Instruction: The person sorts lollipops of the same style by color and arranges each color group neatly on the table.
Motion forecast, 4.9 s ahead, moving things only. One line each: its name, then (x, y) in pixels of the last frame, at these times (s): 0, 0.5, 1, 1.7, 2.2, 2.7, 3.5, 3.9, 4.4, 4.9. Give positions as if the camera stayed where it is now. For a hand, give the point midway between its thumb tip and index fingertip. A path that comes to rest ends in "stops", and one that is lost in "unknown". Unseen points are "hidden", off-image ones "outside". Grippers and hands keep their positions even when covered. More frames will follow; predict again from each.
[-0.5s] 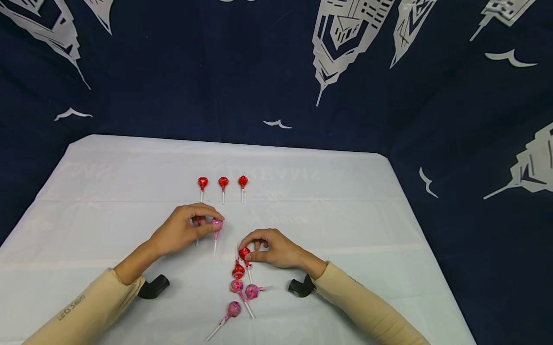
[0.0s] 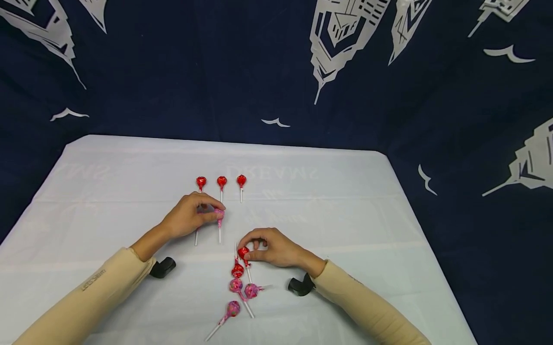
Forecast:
left hand: (229, 213) (230, 211) (231, 212) (229, 211) (227, 209) (222, 212) (238, 305) (240, 311) (241, 317) (239, 317)

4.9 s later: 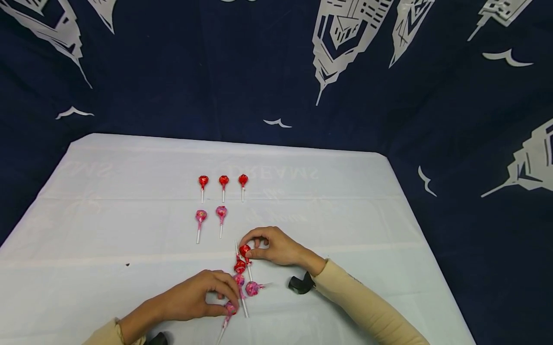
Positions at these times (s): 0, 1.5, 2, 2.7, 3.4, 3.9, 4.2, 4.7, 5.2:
pink lollipop: (230, 312) (230, 314) (230, 313) (229, 313) (229, 266) (236, 231) (239, 216) stops
red lollipop: (245, 254) (259, 193) (260, 184) stops
left hand: (241, 313) (241, 313) (241, 313) (241, 313) (238, 264) (245, 229) (248, 214) stops
right hand: (250, 252) (264, 190) (264, 180) stops

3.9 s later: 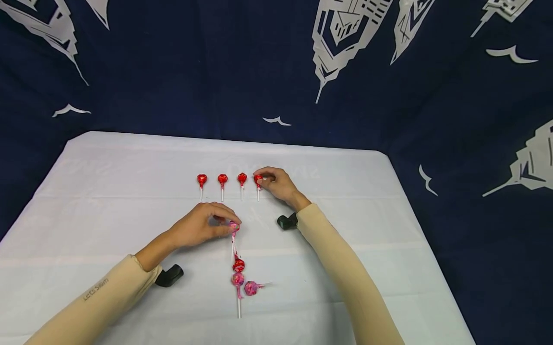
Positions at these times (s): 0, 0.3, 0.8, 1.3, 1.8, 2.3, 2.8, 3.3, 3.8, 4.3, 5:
pink lollipop: (234, 231) (238, 216) stops
left hand: (243, 229) (247, 213) (251, 211) (250, 211) (248, 211) (248, 207) (241, 227) (239, 261) (244, 270) stops

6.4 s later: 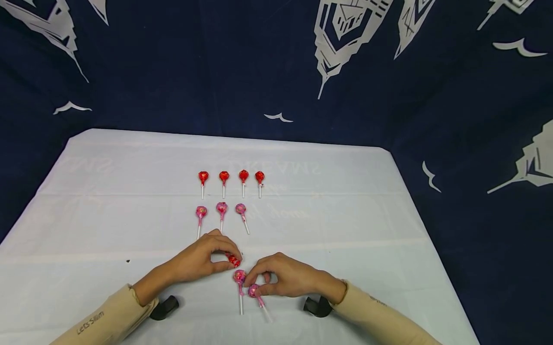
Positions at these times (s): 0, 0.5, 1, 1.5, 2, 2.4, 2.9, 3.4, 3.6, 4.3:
pink lollipop: (256, 293) (257, 295) (257, 295) (257, 282) (257, 268) (258, 256) (260, 235) (261, 218) (261, 214) (260, 210)
right hand: (255, 292) (256, 296) (258, 296) (256, 282) (259, 268) (260, 255) (263, 233) (263, 216) (263, 211) (264, 207)

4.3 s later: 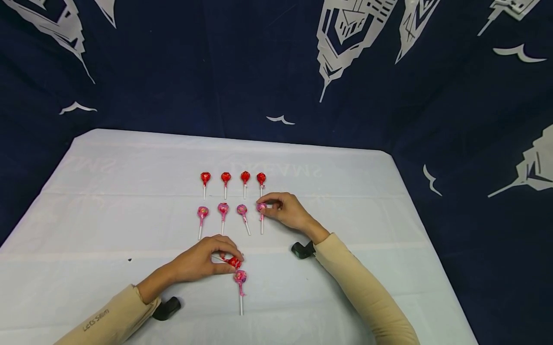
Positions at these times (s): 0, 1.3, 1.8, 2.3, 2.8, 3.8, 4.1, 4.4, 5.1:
right hand: (265, 208) (265, 208) (261, 202) (246, 208) (247, 207) (250, 230) (246, 267) (243, 282) (244, 281)

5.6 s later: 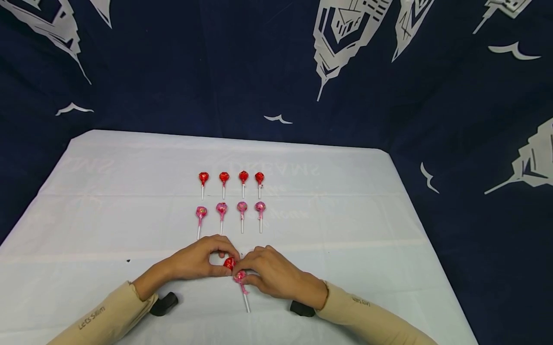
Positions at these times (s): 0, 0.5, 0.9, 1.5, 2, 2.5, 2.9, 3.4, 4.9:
red lollipop: (229, 264) (230, 262) (224, 251) (212, 219) (190, 184) (184, 177) stops
pink lollipop: (240, 280) (240, 280) (239, 281) (240, 281) (240, 282) (240, 281) (240, 282) (240, 281) (184, 212)
left hand: (243, 268) (242, 265) (237, 251) (224, 218) (203, 180) (194, 173) stops
right hand: (241, 281) (241, 281) (241, 281) (242, 281) (242, 281) (242, 281) (242, 280) (242, 281) (189, 207)

